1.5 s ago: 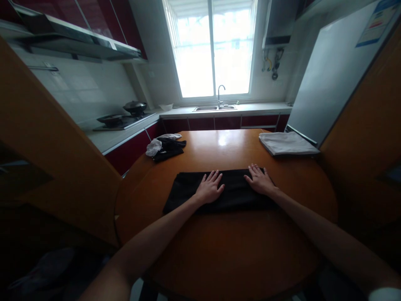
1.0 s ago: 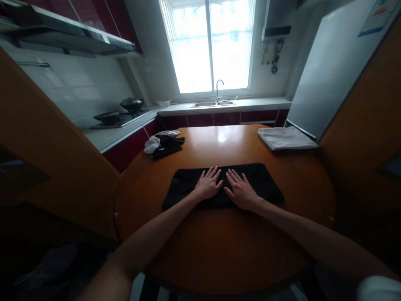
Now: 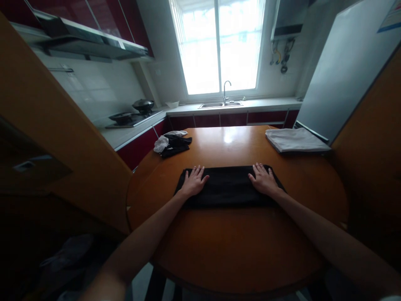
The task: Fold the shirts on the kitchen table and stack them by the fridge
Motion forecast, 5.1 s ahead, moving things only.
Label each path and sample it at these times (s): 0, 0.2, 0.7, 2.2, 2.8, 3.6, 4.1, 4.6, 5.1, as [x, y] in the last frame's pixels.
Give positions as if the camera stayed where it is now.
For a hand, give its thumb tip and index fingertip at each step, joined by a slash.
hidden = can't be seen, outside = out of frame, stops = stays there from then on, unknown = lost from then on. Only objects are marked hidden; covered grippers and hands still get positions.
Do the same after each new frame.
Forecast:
plain black shirt: [228, 186] [228, 186] [228, 186] [227, 186] [227, 186] [233, 184] [246, 185] [244, 187] [254, 180]
left hand: [207, 176]/[204, 168] [196, 175]/[193, 168] [211, 188]/[211, 177] [186, 180]/[182, 180] [185, 180]/[181, 180] [203, 174]/[197, 163] [222, 190]/[224, 175] [209, 177]/[212, 172] [215, 181]/[218, 182]
right hand: [250, 174]/[253, 166] [250, 175]/[253, 166] [239, 181]/[236, 170] [233, 188]/[230, 178] [231, 188]/[230, 178] [223, 185]/[219, 184] [222, 184]/[222, 185] [231, 182]/[227, 179] [260, 165]/[256, 162]

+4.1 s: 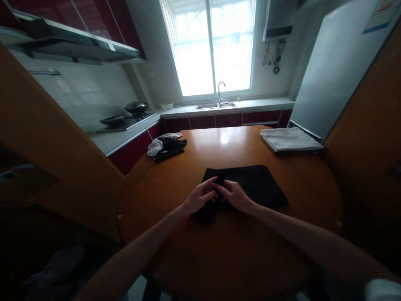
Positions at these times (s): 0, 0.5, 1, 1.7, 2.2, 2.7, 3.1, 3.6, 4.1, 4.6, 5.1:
plain black shirt: [240, 188] [238, 190] [247, 182] [252, 183] [250, 184] [251, 182] [250, 182] [251, 181] [251, 182] stops
left hand: [217, 194]/[219, 177] [203, 181]/[206, 175] [210, 184]/[213, 185] [235, 182]/[240, 175] [238, 189]/[243, 180] [238, 202]/[244, 191] [224, 203]/[242, 190] [242, 202]/[242, 195] [241, 194]/[244, 182] [242, 195]/[245, 183] [244, 177]/[245, 167]
right hand: [216, 187]/[217, 189] [225, 185]/[222, 181] [254, 166]/[250, 164] [266, 170]/[264, 167] [262, 166]/[264, 169] [263, 165]/[264, 166] [263, 165]/[264, 166] [265, 163]/[263, 164] [267, 163]/[266, 162] [253, 170]/[258, 162] [253, 171]/[257, 162]

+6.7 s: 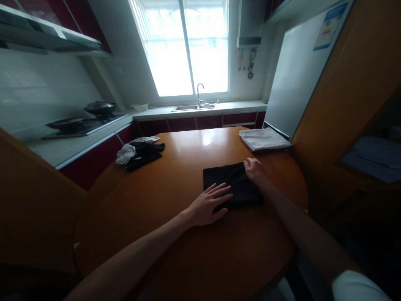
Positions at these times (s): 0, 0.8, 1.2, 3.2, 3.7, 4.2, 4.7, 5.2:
plain black shirt: [232, 184] [232, 182] [233, 180] [263, 133] [263, 135] [264, 138] stops
left hand: [226, 211]/[234, 196] [230, 221]/[241, 205] [227, 212]/[239, 200] unknown
right hand: [244, 163]/[246, 162] [241, 174]/[244, 175] [244, 172]/[243, 170] [272, 128]/[273, 127] [273, 133]/[275, 130] [269, 129]/[272, 124] [249, 127]/[253, 123] [212, 168]/[210, 167]

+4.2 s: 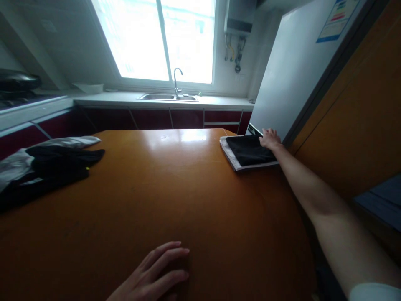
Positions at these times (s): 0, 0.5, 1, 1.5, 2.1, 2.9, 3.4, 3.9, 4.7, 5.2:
black shirt with white print: [56, 168] [56, 168] [56, 168] [56, 168] [56, 168] [83, 179] [79, 184] [75, 182] [153, 198] [155, 210]
light grey garment: [18, 162] [18, 162] [18, 162] [18, 162] [18, 162] [18, 162] [3, 193] outside stops
right hand: [257, 139]/[261, 133] [233, 136]/[238, 130] [173, 202]/[172, 197] unknown

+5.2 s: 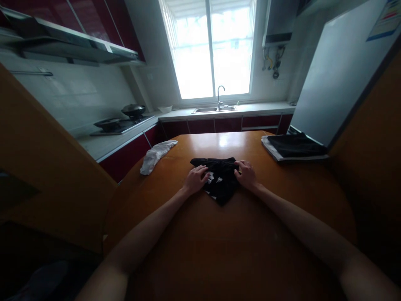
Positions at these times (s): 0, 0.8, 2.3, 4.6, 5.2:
black shirt with white print: [220, 177] [215, 175] [205, 176] [207, 173] [216, 172]
left hand: [209, 174]/[210, 169] [202, 174]/[211, 173] [176, 161]/[175, 155] unknown
right hand: [235, 170]/[234, 166] [234, 178]/[227, 175] [227, 181]/[223, 175] [234, 177]/[231, 177] [248, 161]/[246, 164]

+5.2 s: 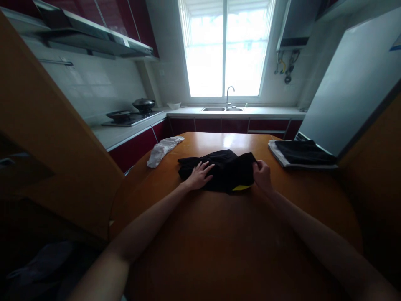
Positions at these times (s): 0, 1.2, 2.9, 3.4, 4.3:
black shirt with white print: [221, 171] [224, 173] [236, 198] [209, 205] [216, 205]
left hand: [212, 176]/[214, 166] [203, 175]/[211, 172] [205, 197]/[213, 201] [169, 203]/[175, 203] [190, 176]/[191, 174]
right hand: [254, 163]/[251, 166] [252, 202]/[250, 202] [272, 221]/[279, 228] [236, 184]/[236, 174] [287, 193]/[299, 202]

